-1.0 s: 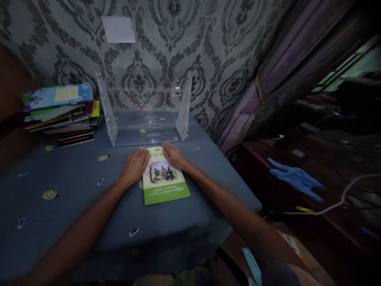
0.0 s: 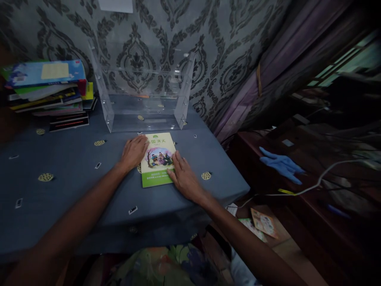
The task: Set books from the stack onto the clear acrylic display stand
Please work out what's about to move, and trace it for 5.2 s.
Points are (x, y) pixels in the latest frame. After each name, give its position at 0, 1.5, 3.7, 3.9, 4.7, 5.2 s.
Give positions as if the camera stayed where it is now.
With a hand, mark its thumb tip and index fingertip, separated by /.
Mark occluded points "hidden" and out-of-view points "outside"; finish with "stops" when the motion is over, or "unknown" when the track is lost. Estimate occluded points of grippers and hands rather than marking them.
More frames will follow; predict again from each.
cream and green illustrated book: (159, 159) (159, 158) (156, 151) (163, 158) (162, 161) (190, 104)
left hand: (147, 143)/(149, 140) (152, 165)/(145, 152) (146, 143)/(141, 135) (148, 143)/(141, 135) (145, 133)/(149, 134) (176, 80)/(175, 84)

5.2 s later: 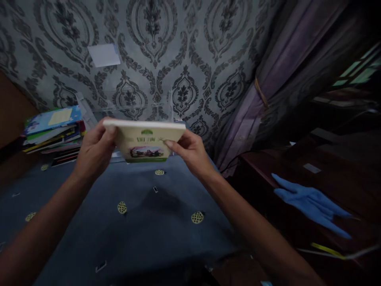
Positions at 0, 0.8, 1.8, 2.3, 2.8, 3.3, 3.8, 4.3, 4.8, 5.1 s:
cream and green illustrated book: (146, 145) (147, 198) (149, 197) (149, 198) (147, 198) (146, 195) (146, 194) (148, 194) (145, 194) (144, 194)
left hand: (119, 130)/(126, 130) (133, 174)/(137, 169) (122, 173)/(127, 159) (135, 179)/(139, 169) (154, 181)/(159, 167) (159, 196)/(168, 183) (163, 233)/(179, 220) (136, 177)/(146, 169) (129, 169)/(139, 162) (133, 175)/(142, 167)
right hand: (165, 145)/(161, 135) (156, 192)/(155, 178) (137, 178)/(132, 171) (156, 164)/(152, 159) (158, 160)/(153, 156) (157, 161)/(151, 159) (157, 162)/(151, 160) (153, 171)/(148, 164) (125, 199)/(122, 189) (113, 236)/(110, 219)

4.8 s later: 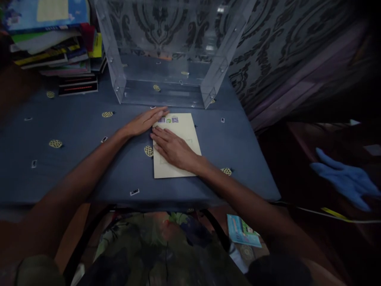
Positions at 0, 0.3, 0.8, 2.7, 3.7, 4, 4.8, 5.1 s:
left hand: (165, 112)/(170, 108) (168, 120)/(172, 114) (168, 124)/(171, 115) (183, 159)/(192, 144) (187, 132)/(180, 117) (175, 135)/(166, 119) (187, 148)/(196, 133) (190, 148)/(198, 136)
right hand: (155, 145)/(149, 135) (145, 175)/(140, 160) (178, 175)/(181, 150) unknown

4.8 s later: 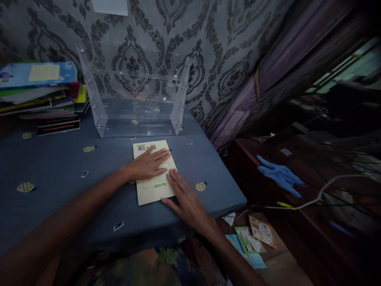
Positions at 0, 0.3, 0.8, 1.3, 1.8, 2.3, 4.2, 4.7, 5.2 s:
cream and green illustrated book: (156, 170) (156, 170) (156, 169) (155, 169) (159, 170) (159, 171) (171, 168) (175, 97) outside
left hand: (166, 170)/(172, 156) (169, 169)/(173, 158) (161, 176)/(156, 160) (167, 197)/(167, 172) (164, 204)/(162, 177) (143, 177)/(140, 159) (150, 167)/(158, 159) (149, 98)/(151, 85) outside
right hand: (164, 198)/(167, 172) (164, 198)/(167, 172) (164, 197)/(166, 174) (171, 193)/(167, 176) (158, 156)/(157, 148) (155, 151)/(157, 143) (202, 177)/(190, 163) (206, 100)/(198, 107) outside

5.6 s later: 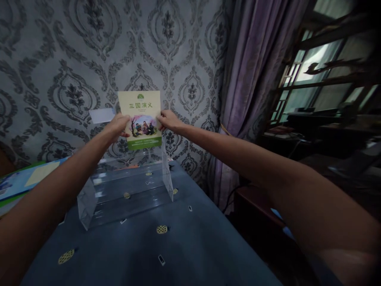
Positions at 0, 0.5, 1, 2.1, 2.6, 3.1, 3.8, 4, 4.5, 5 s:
cream and green illustrated book: (142, 122) (144, 129) (143, 130) (144, 129) stops
blue book with cream text panel: (31, 178) (31, 178) (31, 178) (31, 178) (31, 178) (31, 178) (31, 178) (31, 178) (32, 177) (1, 265)
right hand: (158, 118)/(156, 121) (158, 125)/(158, 128) (158, 125)/(158, 133) (160, 126)/(162, 134) (161, 126)/(162, 134) (161, 127)/(161, 135) (139, 240)/(144, 248) (111, 267)/(117, 274) (113, 261)/(115, 270) (108, 263)/(114, 266)

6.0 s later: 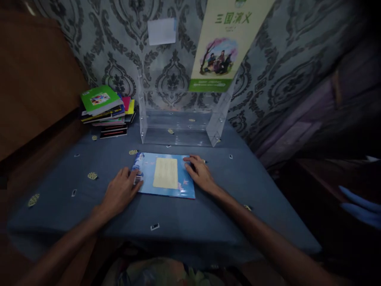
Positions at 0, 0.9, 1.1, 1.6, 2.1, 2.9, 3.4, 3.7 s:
blue book with cream text panel: (163, 175) (185, 173) stops
left hand: (139, 180)/(138, 172) (152, 157)/(159, 156) (150, 156)/(158, 155) (150, 157)/(159, 156) (150, 156)/(158, 155) (155, 158)/(159, 153) (155, 158)/(158, 154) (161, 162)/(161, 157)
right hand: (185, 165)/(182, 160) (203, 168)/(201, 159) (203, 169)/(200, 160) (157, 207)/(147, 203) (157, 170)/(150, 169) (164, 162)/(156, 155) (204, 163)/(196, 155) (211, 158)/(203, 152)

